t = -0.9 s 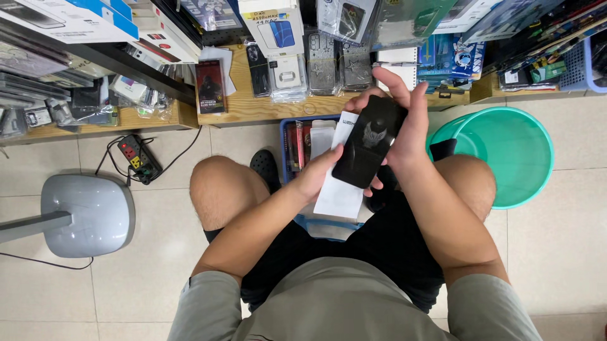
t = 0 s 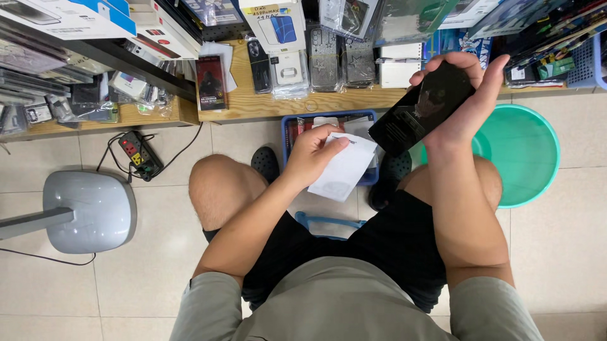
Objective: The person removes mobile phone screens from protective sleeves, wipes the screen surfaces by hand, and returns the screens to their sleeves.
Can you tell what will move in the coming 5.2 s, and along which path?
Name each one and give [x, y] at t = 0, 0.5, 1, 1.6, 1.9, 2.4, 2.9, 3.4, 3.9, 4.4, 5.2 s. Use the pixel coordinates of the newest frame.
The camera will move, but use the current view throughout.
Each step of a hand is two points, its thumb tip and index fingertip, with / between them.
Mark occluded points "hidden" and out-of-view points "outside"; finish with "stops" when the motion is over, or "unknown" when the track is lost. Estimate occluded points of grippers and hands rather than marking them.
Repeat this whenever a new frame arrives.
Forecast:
black phone screen: [421, 108] [409, 119] [411, 122] [396, 131] [386, 128] [350, 123] hidden hidden hidden hidden hidden
white sleeve with printed label: [342, 167] [347, 174] [349, 174] [353, 178] [355, 176] [335, 165] [320, 159] [323, 145] [315, 128] [325, 147] [321, 155]
left hand: [346, 140]/[347, 139] [355, 155]/[357, 158] [356, 159]/[352, 160] [362, 165]/[332, 165] [363, 161]/[354, 167] [339, 134]/[337, 137] [328, 124]/[326, 130] [342, 139]/[335, 128] [317, 110]/[309, 95] [290, 96]/[287, 87] [296, 99]/[294, 93]
right hand: [505, 61]/[450, 64] [473, 60]/[419, 73] [472, 64]/[416, 80] [443, 68]/[393, 87] [432, 70]/[386, 88] [373, 104]/[342, 111] [341, 141]/[333, 122] [349, 127]/[348, 113] [334, 120]/[334, 108] [334, 139]/[339, 137] [352, 155]/[376, 139]

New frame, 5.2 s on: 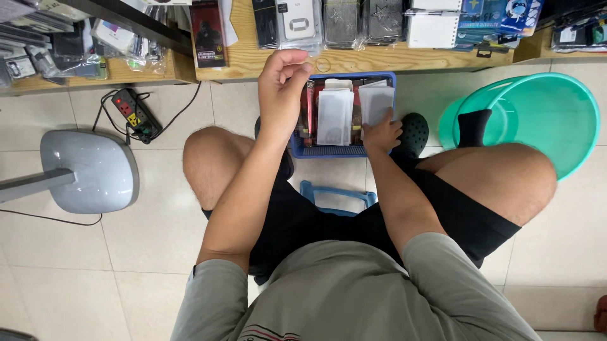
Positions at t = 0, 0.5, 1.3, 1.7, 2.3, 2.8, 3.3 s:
plain white sleeve bundle: [376, 105] [376, 116] [365, 116] [361, 121] hidden hidden hidden
left hand: [307, 66]/[306, 58] [317, 71]/[317, 65] [322, 81]/[320, 69] [320, 82]/[317, 69] [266, 68]/[298, 28] [269, 65]/[338, 54] [283, 88]/[323, 81]
right hand: [363, 125]/[391, 109] [376, 127]/[389, 116] [363, 126]/[380, 116] [368, 120]/[376, 124] [288, 144]/[290, 111] [308, 129]/[307, 118] [313, 138]/[316, 126]

